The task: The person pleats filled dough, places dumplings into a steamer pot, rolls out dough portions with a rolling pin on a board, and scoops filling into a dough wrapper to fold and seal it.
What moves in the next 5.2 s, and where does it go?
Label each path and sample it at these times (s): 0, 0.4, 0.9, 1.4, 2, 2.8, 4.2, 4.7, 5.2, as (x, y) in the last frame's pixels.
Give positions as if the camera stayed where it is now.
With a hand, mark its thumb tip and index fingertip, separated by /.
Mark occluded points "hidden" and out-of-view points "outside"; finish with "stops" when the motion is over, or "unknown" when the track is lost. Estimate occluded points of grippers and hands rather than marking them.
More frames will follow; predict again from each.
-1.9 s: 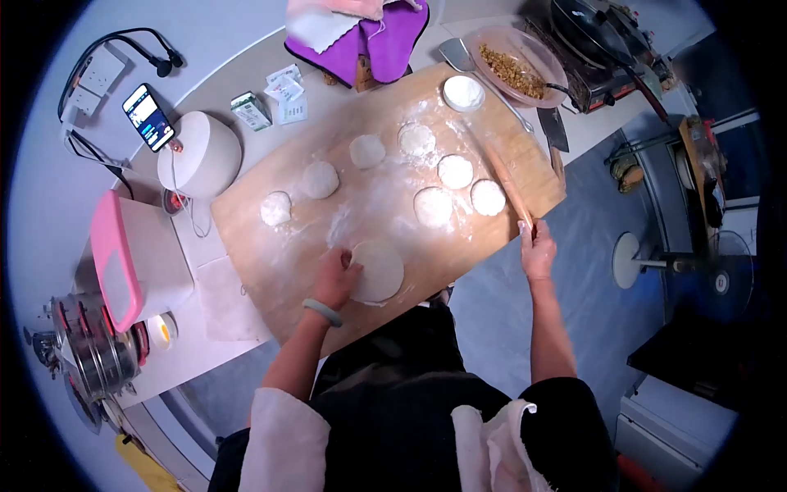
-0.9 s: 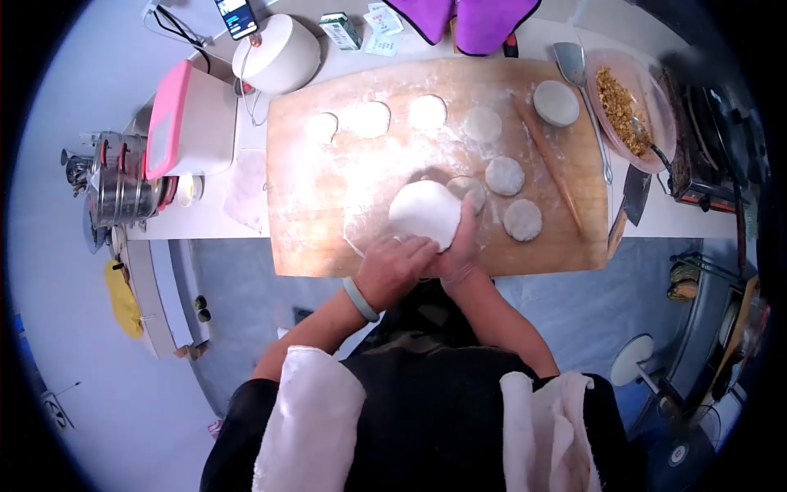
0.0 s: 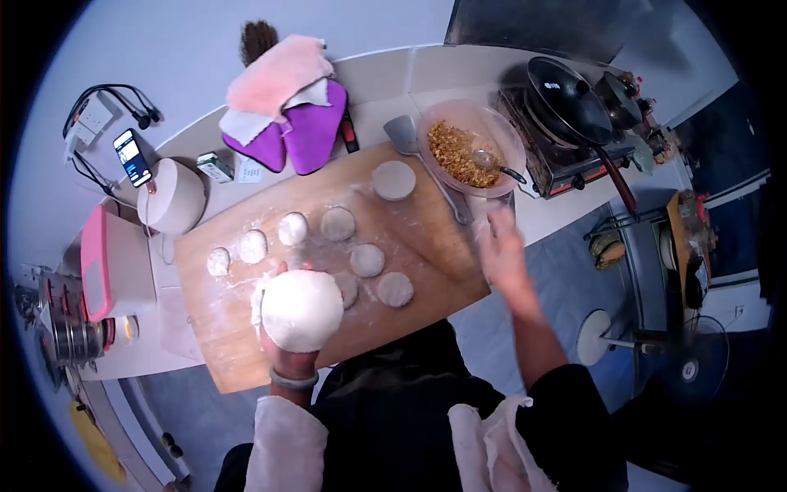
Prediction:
dough dumpling wrapper: (303, 310) (450, 253) (464, 213) (461, 192) (462, 193) (461, 194) (464, 125) (467, 129) (463, 135)
metal spoon with black handle: (496, 166) (490, 159) (485, 136) (487, 139) (476, 145) (474, 157) (494, 128) (486, 129) (507, 116)
left hand: (269, 292)/(285, 262) (418, 242)/(439, 216) (442, 200)/(460, 183) (440, 178)/(459, 168) (447, 183)/(459, 170) (439, 182)/(456, 172) (447, 107)/(458, 99) (449, 117)/(462, 110) (442, 124)/(457, 113)
right hand: (481, 225)/(480, 210) (507, 169)/(505, 170) (508, 152)/(502, 145) (510, 151)/(499, 142) (486, 156)/(475, 146) (472, 162)/(473, 168) (497, 148)/(494, 130) (496, 163)/(493, 143) (516, 146)/(512, 134)

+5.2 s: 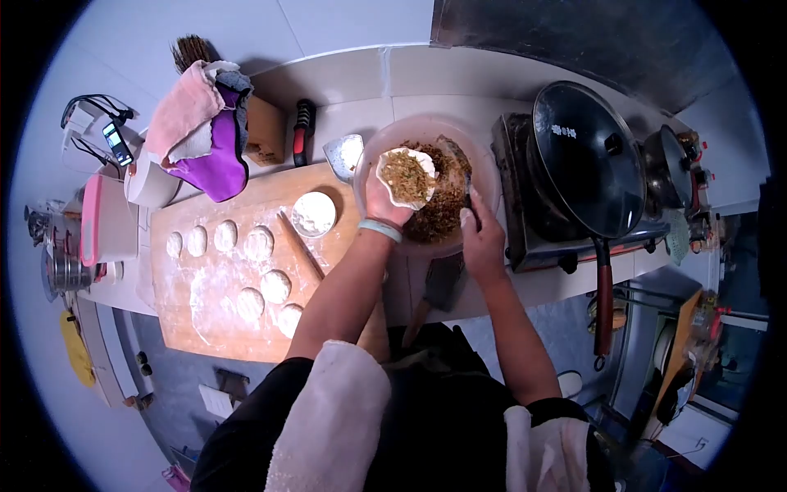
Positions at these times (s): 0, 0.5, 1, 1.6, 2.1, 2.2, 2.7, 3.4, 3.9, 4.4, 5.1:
dough dumpling wrapper: (407, 177) (407, 177) (429, 179) (445, 181) (442, 187) (443, 187) (447, 195) (431, 192) (437, 182) (422, 162) (421, 168)
metal spoon with black handle: (461, 170) (451, 192) (474, 228) (474, 228) (474, 228) (474, 228) hidden hidden hidden hidden hidden
left hand: (382, 158)/(406, 147) (377, 155)/(407, 141) (408, 161)/(431, 145) (451, 169)/(442, 147) (441, 185)/(443, 169) (439, 185)/(443, 170) (465, 195)/(452, 176) (410, 156)/(434, 158) (416, 146)/(443, 145) (393, 122)/(413, 129) (388, 127)/(415, 137)
right hand: (467, 212)/(472, 192) (456, 200)/(457, 190) (453, 181)/(435, 167) (480, 172)/(455, 152) (458, 177)/(444, 164) (461, 176)/(448, 163) (460, 189)/(444, 175) (434, 176)/(428, 156) (442, 157)/(440, 147) (461, 184)/(456, 170) (447, 201)/(449, 191)

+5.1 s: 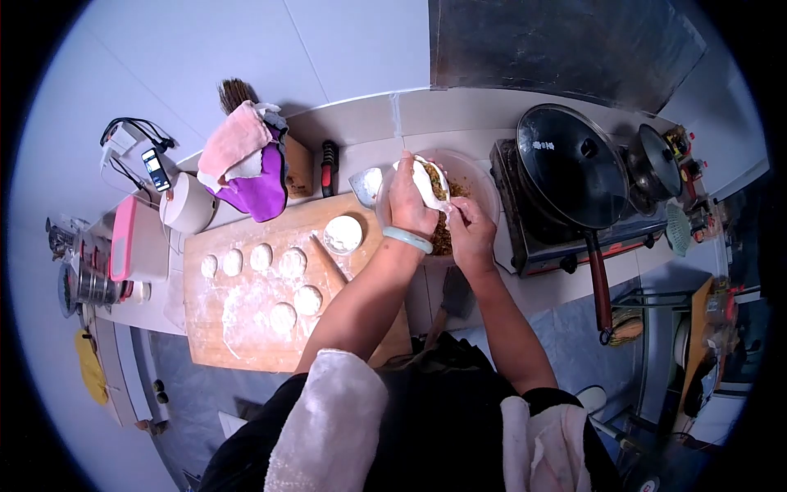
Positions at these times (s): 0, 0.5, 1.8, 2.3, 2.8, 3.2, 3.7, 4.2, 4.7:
dough dumpling wrapper: (429, 183) (431, 183) (434, 183) (434, 186) (434, 190) (434, 192) (427, 192) (423, 196) (416, 200)
left hand: (403, 153)/(423, 160) (405, 155)/(423, 160) (411, 158)/(424, 163) (409, 157)/(427, 161) (413, 160)/(428, 161) (403, 166)/(425, 166) (386, 169)/(422, 166) (383, 174)/(419, 171) (376, 175)/(417, 172)

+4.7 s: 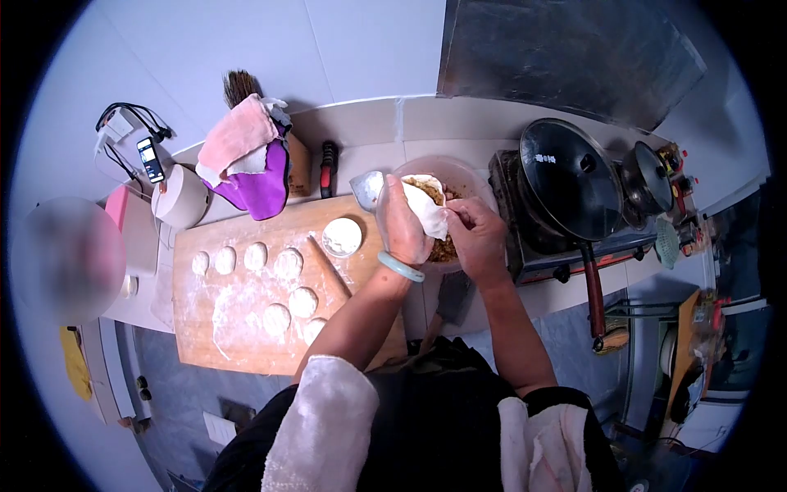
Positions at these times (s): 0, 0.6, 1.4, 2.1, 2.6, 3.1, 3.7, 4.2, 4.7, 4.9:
dough dumpling wrapper: (425, 205) (420, 211) (415, 218) (414, 220) (416, 224) (415, 227) (412, 233) (415, 235) (423, 234) (425, 234)
left hand: (386, 179)/(427, 178) (381, 184)/(417, 182) (375, 188)/(414, 186) (374, 191)/(416, 191) (384, 192)/(421, 194) (384, 195)/(423, 196) (386, 198)/(421, 200) (386, 201)/(427, 205) (395, 198)/(434, 199) (397, 198)/(435, 199)
right hand: (447, 213)/(450, 207) (433, 219)/(437, 216) (433, 219)/(432, 214) (430, 215)/(431, 212) (426, 220)/(428, 218) (423, 220)/(425, 218) (418, 221)/(420, 217) (420, 221)/(423, 218) (426, 218)/(427, 214) (428, 216)/(430, 212)

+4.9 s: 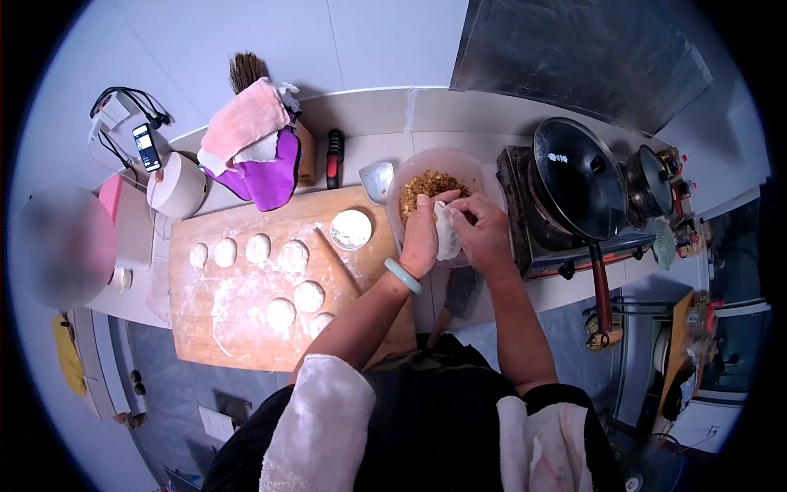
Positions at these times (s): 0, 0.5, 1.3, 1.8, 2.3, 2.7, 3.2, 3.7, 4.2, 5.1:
dough dumpling wrapper: (446, 230) (447, 232) (473, 214) (479, 220) (416, 271) (310, 330) (205, 331) (204, 326) (201, 327) (209, 337)
left hand: (419, 193)/(455, 194) (419, 193)/(458, 195) (456, 183)/(474, 186) (455, 183)/(475, 196) (398, 243)/(416, 243) (286, 317)/(294, 304) (199, 332)/(198, 316) (197, 329)/(201, 310) (183, 326)/(192, 309) (197, 351)/(198, 335)
right hand: (451, 211)/(452, 207) (450, 204)/(448, 200) (455, 232)/(467, 203) (467, 236)/(478, 210) (411, 286)/(407, 254) (316, 342)/(312, 321) (217, 335)/(210, 317) (211, 325)/(211, 309) (223, 310)/(219, 302) (218, 348)/(214, 323)

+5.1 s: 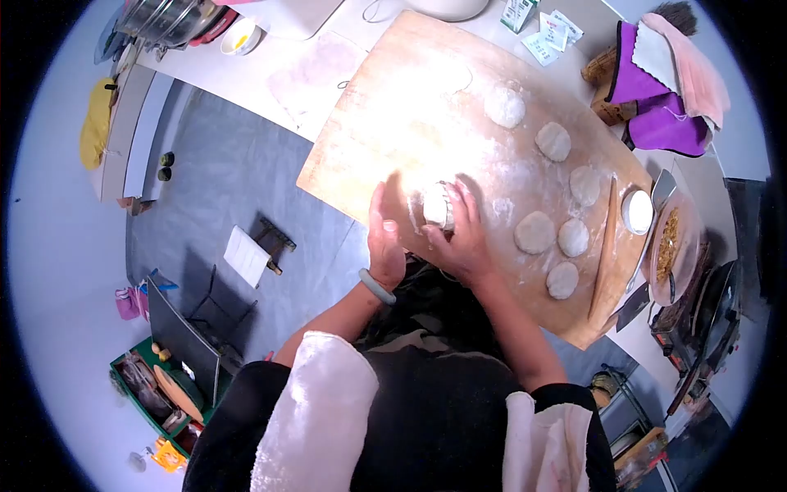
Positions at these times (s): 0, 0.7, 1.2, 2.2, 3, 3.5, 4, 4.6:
dough dumpling wrapper: (439, 207) (413, 195) (428, 201) (369, 181) (139, 79) (148, 17) hidden outside
left hand: (399, 214)/(390, 181) (373, 217)/(367, 188) (415, 196)/(413, 166) (357, 138)/(380, 131) (147, 79)/(157, 63) (128, 124)/(137, 120) (150, 144)/(154, 144) (166, 151)/(170, 148)
right hand: (433, 226)/(450, 187) (402, 212)/(402, 195) (445, 205)/(447, 179) (372, 175)/(373, 145) (139, 85)/(155, 75) (155, 1)/(167, 4) unknown

